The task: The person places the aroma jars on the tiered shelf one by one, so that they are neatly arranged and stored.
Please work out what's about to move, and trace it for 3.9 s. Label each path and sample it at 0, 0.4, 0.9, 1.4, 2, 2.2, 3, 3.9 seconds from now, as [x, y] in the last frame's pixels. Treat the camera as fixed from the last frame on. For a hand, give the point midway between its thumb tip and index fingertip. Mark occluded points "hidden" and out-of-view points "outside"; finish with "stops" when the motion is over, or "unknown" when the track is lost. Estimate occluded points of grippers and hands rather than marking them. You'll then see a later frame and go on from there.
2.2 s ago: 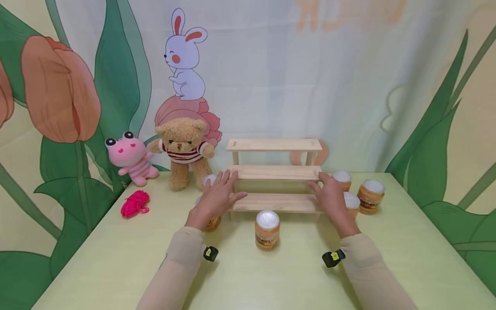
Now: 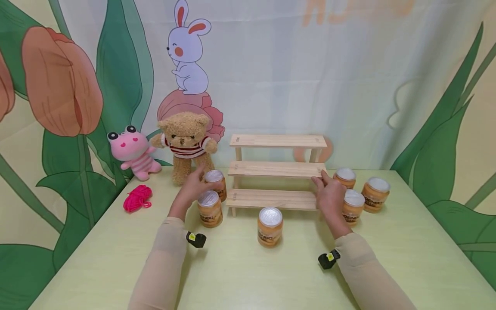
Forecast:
orange aroma jar with white lid: [215, 185] [215, 186] [216, 186] [216, 185] [210, 173] [211, 169] [245, 135] [256, 128]
left hand: [216, 172] [218, 175] [220, 177] [220, 176] [214, 165] [217, 161] [247, 127] [258, 120]

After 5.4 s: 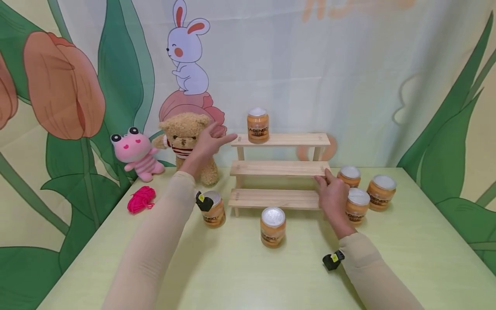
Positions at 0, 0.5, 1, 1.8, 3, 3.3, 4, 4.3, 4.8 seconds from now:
orange aroma jar with white lid: [214, 211] [214, 211] [214, 211] [214, 211] [213, 209] [213, 209] [213, 192] [225, 183] [251, 162]
left hand: [229, 129] [218, 149] [212, 180] [215, 196] [217, 199] [217, 198] [216, 182] [226, 173] [250, 153]

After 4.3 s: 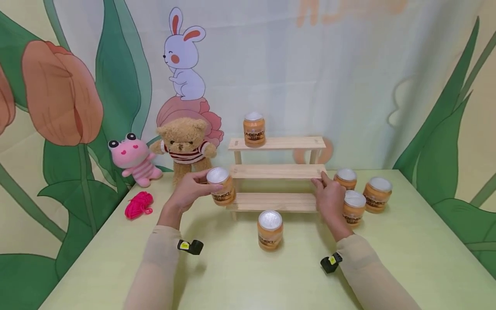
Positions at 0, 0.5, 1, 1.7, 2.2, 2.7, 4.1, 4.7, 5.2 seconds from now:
orange aroma jar with white lid: [221, 187] [245, 165] [278, 144] [301, 131] stops
left hand: [223, 177] [247, 156] [280, 136] [302, 124] [300, 122] [300, 120] [285, 148] [272, 181] [272, 206]

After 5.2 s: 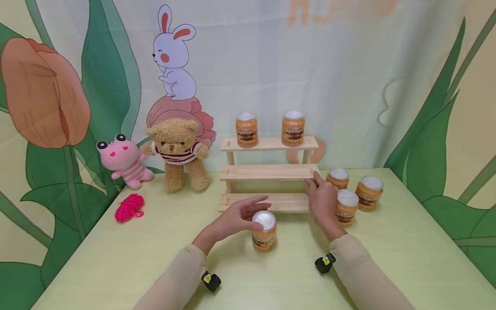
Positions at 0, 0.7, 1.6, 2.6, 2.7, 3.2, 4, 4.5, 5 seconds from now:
orange aroma jar with white lid: [263, 232] [263, 231] [261, 219] [243, 163] [244, 162] [247, 160] stops
left hand: [265, 206] [267, 219] [263, 208] [246, 152] [247, 151] [249, 149] [246, 148] [233, 150] [228, 164]

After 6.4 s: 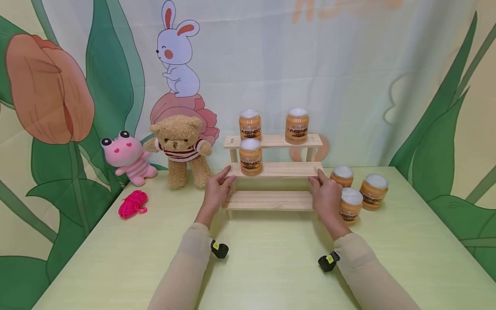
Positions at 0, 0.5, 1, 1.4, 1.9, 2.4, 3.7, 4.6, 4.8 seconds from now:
orange aroma jar with white lid: [374, 192] [374, 192] [374, 192] [374, 192] [374, 192] [374, 192] [374, 192] [361, 166] [347, 164]
right hand: [309, 170] [309, 171] [312, 173] [330, 167] [364, 167] [370, 173] [359, 179] [351, 156] [338, 153]

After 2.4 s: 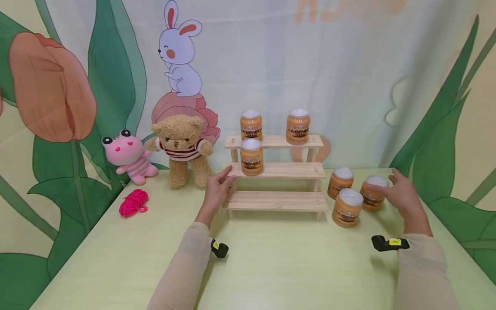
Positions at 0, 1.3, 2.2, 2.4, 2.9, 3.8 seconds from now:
orange aroma jar with white lid: [374, 193] [374, 193] [362, 167] [348, 165] [311, 163] [296, 158]
right hand: [370, 174] [360, 180] [352, 156] [339, 154] [303, 154] [290, 148]

